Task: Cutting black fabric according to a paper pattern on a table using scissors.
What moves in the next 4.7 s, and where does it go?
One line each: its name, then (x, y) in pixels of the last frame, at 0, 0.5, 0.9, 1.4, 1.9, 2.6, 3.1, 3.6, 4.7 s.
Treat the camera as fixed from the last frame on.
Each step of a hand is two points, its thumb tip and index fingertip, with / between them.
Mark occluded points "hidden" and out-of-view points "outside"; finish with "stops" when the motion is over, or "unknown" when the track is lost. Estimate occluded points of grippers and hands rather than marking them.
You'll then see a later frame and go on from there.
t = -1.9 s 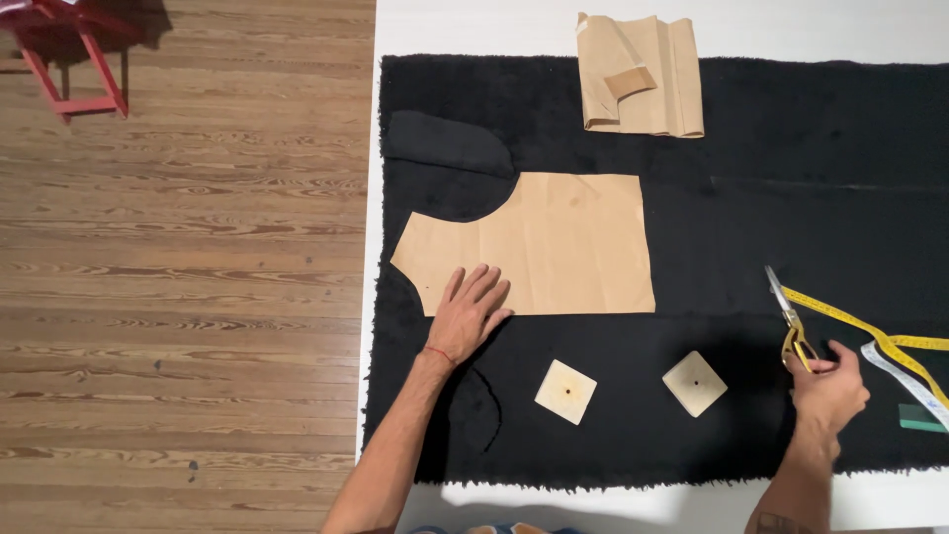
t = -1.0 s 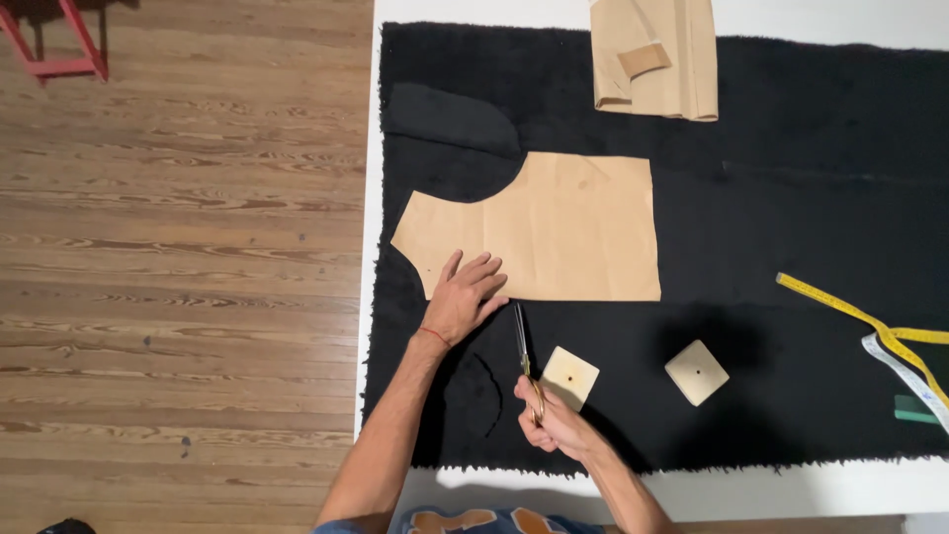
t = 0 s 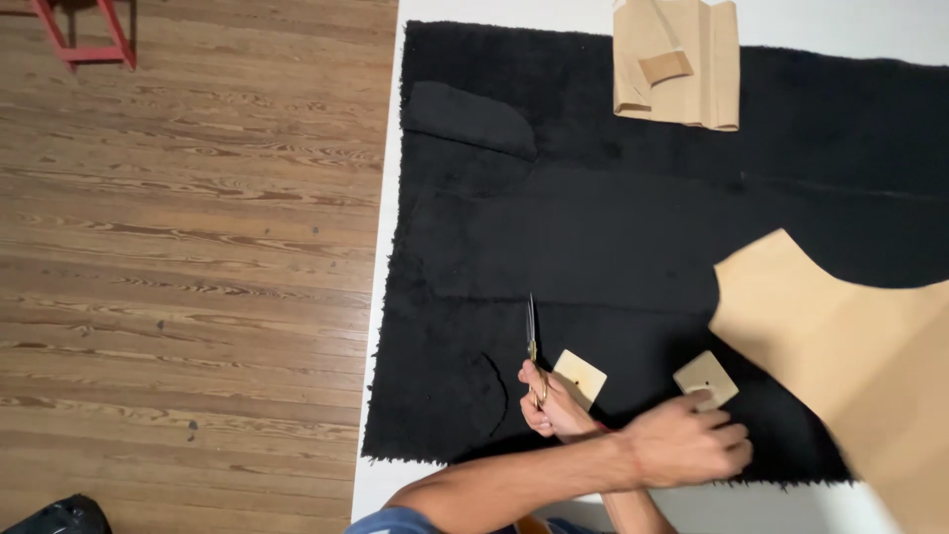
gold-handled scissors: (532, 352) (536, 355) (533, 355) (532, 335) (531, 333) (532, 326) (532, 321) (533, 314) (533, 289)
left hand: (730, 464)/(721, 448) (515, 315)/(520, 291) (518, 296)/(520, 284) (520, 300)/(521, 289) (519, 301)/(523, 288) (520, 302)/(524, 289) stops
right hand: (528, 365)/(516, 386) (534, 369)/(521, 389) (535, 369)/(523, 393) (531, 346)/(517, 371) (528, 345)/(513, 365) (528, 338)/(517, 358) (528, 332)/(518, 354) (530, 324)/(524, 349) (532, 297)/(525, 325)

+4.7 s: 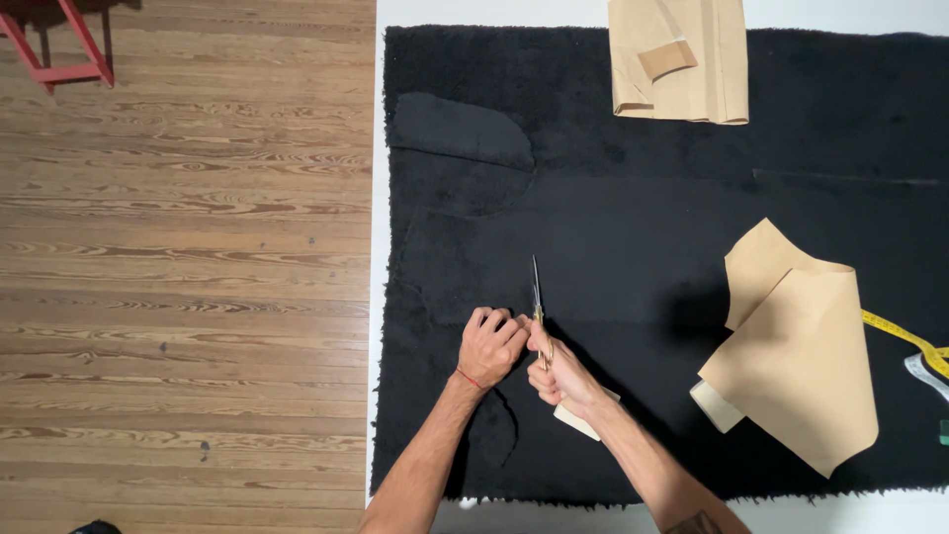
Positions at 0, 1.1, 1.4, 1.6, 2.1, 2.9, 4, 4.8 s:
gold-handled scissors: (538, 313) (540, 303) (538, 299) (537, 297) (536, 290) (538, 269) (536, 241) (534, 226)
left hand: (527, 333)/(526, 324) (536, 354)/(536, 315) stops
right hand: (538, 323)/(532, 351) (545, 305)/(539, 337) (539, 307)/(532, 338) (535, 306)/(527, 334) (533, 300)/(529, 327) (537, 277)/(529, 308) (535, 253)/(530, 281) (530, 234)/(526, 263)

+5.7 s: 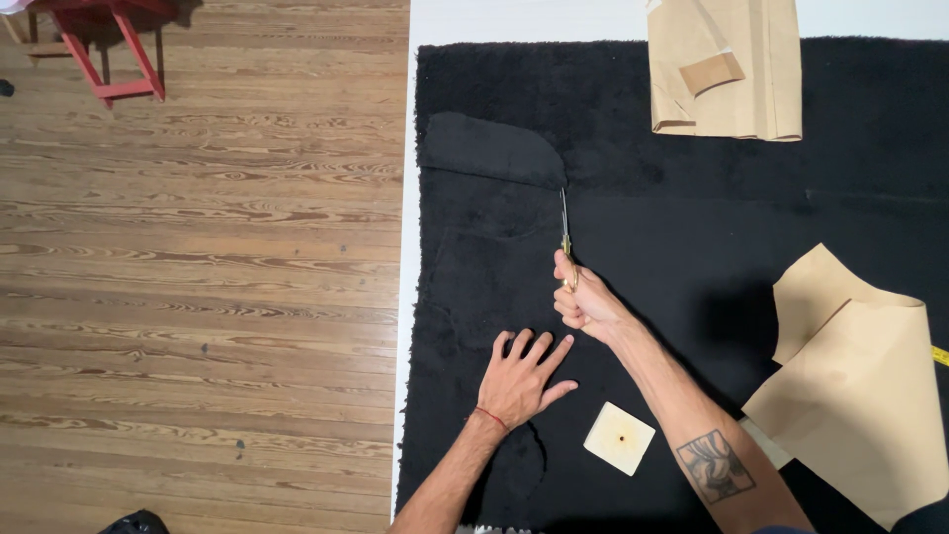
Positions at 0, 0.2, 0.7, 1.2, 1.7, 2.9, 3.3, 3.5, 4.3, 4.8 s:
gold-handled scissors: (566, 243) (566, 239) (573, 251) (640, 323) (545, 447) (537, 463) stops
brown paper bodice pattern: (854, 381) (854, 381) (854, 381) (854, 381) (854, 381) (854, 381) (854, 381) (854, 381) outside outside
left hand: (575, 383)/(566, 338) (575, 385)/(568, 339) (574, 385)/(569, 339) (537, 249)/(538, 219) (548, 242)/(549, 213) (545, 377)/(526, 336) (495, 473)/(482, 439) (496, 493)/(484, 459) (732, 484)/(714, 458) (747, 474)/(726, 453)
right hand: (562, 250)/(557, 277) (563, 245)/(558, 273) (574, 264)/(567, 290) (632, 356)/(627, 372) (555, 493)/(567, 465) (680, 472)/(688, 448) (804, 457)/(875, 439) (854, 421)/(943, 413) outside outside

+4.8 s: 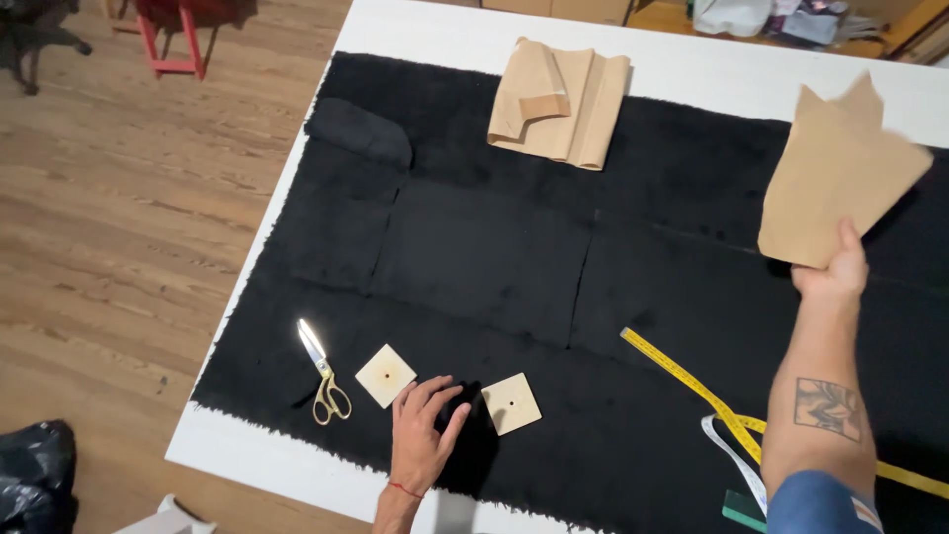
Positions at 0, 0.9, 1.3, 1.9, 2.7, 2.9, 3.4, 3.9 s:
brown paper bodice pattern: (833, 175) (682, 333) (663, 418) (516, 511) outside outside outside outside
left hand: (464, 408)/(457, 390) (444, 415)/(441, 396) (434, 419)/(432, 398) outside/(522, 417) (498, 530)/(527, 448) (513, 524)/(556, 469) outside/(734, 503) outside/(931, 500)
right hand: (850, 218)/(841, 205) (754, 376)/(762, 325) (750, 445)/(765, 394) outside/(656, 470) (577, 517)/(572, 488) (617, 518)/(665, 452) outside outside

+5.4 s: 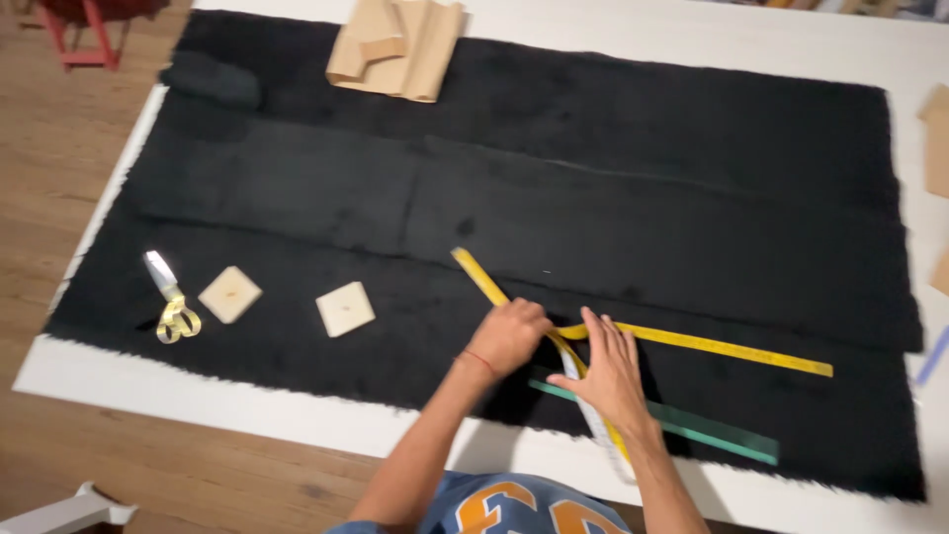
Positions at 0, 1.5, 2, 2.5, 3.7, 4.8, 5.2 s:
yellow and white tape measure: (569, 334) (363, 290) stops
black fabric yoke piece: (190, 175) (190, 175) (210, 153) (212, 148) (207, 148) (219, 159) (229, 164)
left hand: (538, 334)/(544, 330) (231, 203)/(231, 189) (226, 196)/(229, 182) (225, 187)/(217, 174) (254, 105)/(253, 95) (267, 105)/(265, 106) (273, 109)/(271, 112)
right hand: (558, 376)/(589, 311) (275, 109)/(271, 99) (281, 131)/(294, 121) (271, 116)/(286, 112) (275, 126)/(272, 103) (280, 139)/(279, 100) (278, 137)/(280, 91)

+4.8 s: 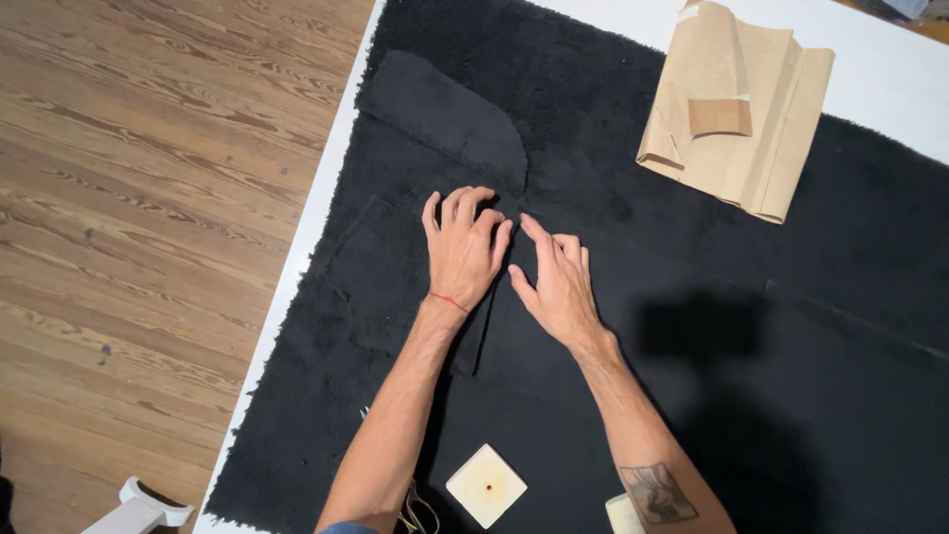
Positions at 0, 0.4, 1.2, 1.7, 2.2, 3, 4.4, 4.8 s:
rectangular black fabric piece: (623, 326) (623, 326) (623, 326) (623, 326) (623, 326) (623, 326) (601, 327) (641, 338)
left hand: (507, 225)/(498, 221) (509, 227)/(500, 225) (480, 336)/(473, 287) (493, 368)/(477, 307) (396, 398)/(387, 369) (387, 370)/(366, 334) (520, 404)/(548, 375) (532, 385)/(565, 364)
right hand: (512, 272)/(525, 218) (512, 271)/(535, 209) (488, 295)/(498, 240) (492, 296)/(511, 236) (653, 376)/(691, 337) (532, 459)/(546, 420) (715, 424)/(746, 420) (805, 404)/(849, 394)

